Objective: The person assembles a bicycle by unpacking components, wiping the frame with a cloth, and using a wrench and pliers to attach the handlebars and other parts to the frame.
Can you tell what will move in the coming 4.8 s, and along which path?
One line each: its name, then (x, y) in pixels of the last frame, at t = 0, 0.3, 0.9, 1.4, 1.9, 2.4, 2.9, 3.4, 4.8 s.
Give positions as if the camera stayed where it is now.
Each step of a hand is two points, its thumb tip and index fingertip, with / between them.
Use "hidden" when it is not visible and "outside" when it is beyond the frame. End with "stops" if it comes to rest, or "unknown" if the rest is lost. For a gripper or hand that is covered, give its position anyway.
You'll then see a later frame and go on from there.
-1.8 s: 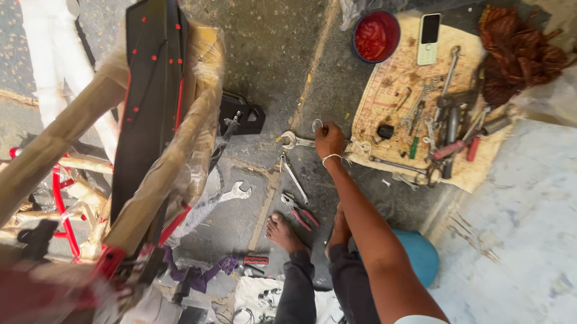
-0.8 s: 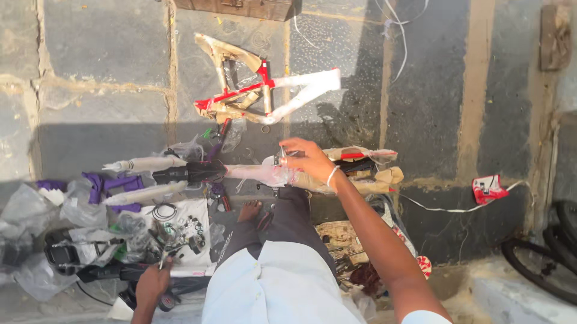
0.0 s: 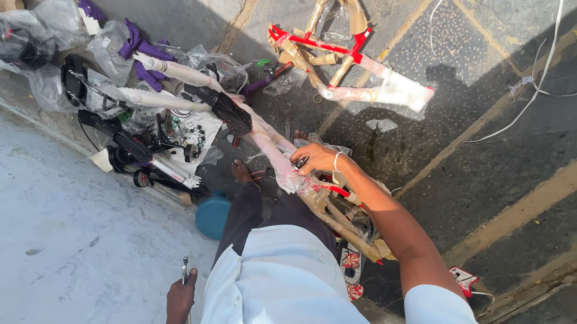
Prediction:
metal lock ring: (298, 163) (299, 164) (295, 161) (297, 160) (296, 163) (293, 159) (299, 155) (299, 149) (317, 149)
long silver slip-joint pliers: (186, 286) (187, 291) (194, 287) (195, 289) (200, 293) (200, 289) (207, 289) (214, 286) (229, 279)
left hand: (196, 268)/(194, 291) (195, 266)/(195, 289) (201, 263)/(201, 285) (203, 265)/(203, 288) (206, 267)/(207, 290) (207, 263)/(208, 286) (212, 265)/(215, 285) (219, 266)/(223, 287) (231, 262)/(237, 272)
right hand: (302, 175)/(292, 161) (299, 174)/(292, 160) (285, 157)/(309, 168) (297, 169)/(294, 160) (296, 168)/(302, 168) (301, 170)/(292, 158) (301, 163)/(295, 153) (302, 156)/(299, 149) (310, 142)/(320, 146)

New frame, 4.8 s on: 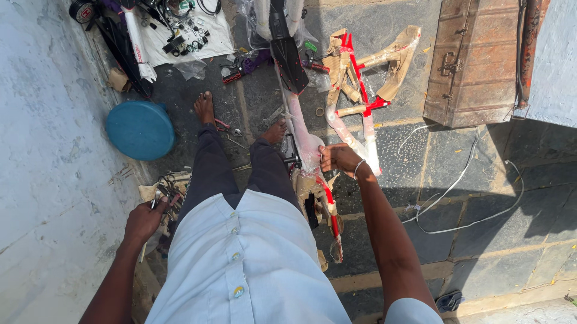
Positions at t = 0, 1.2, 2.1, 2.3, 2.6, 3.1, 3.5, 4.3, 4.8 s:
metal lock ring: (322, 158) (322, 157) (321, 158) (321, 157) (320, 154) (320, 149) (319, 148) (316, 144) (314, 144)
right hand: (320, 149)/(322, 157) (322, 161)/(320, 154) (314, 142)/(322, 164) (313, 146)/(315, 154) (320, 142)/(318, 144) (325, 152)/(322, 143) (321, 152)/(316, 140) (316, 147)/(313, 139) (309, 133)/(314, 151)

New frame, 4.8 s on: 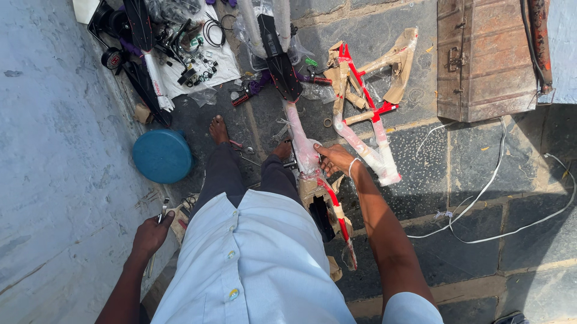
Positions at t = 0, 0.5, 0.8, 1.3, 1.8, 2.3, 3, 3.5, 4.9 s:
metal lock ring: (321, 157) (322, 153) (323, 154) (322, 157) (324, 157) (322, 152) (322, 149) hidden (350, 196)
long silver slip-joint pliers: (158, 229) (158, 229) (158, 226) (158, 222) (159, 221) (159, 220) (161, 217) (148, 179) (346, 215)
left hand: (172, 212)/(167, 228) (173, 210)/(168, 224) (174, 208)/(168, 223) (173, 207)/(167, 218) (174, 207)/(168, 222) (173, 203)/(166, 217) (176, 202)/(170, 219) (162, 167)/(153, 176) (340, 204)/(332, 208)
right hand: (315, 146)/(321, 163) (324, 156)/(319, 148) (323, 157)/(320, 148) (317, 142)/(326, 168) (321, 148)/(319, 153) (323, 148)/(320, 146) (320, 152)/(319, 144) (313, 128)/(321, 137) (354, 245)/(346, 217)

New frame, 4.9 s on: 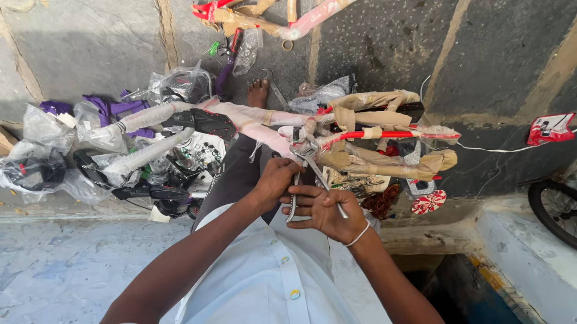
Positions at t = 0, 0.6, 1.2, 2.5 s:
long silver slip-joint pliers: (304, 174) (296, 172) (263, 165) (323, 258)
left hand: (299, 165)/(302, 173) (290, 162)/(295, 169) (279, 152)/(273, 159) (258, 241)/(248, 235)
right hand: (326, 202)/(289, 192) (296, 193)/(287, 178) (229, 174)/(234, 169) (325, 278)/(331, 271)

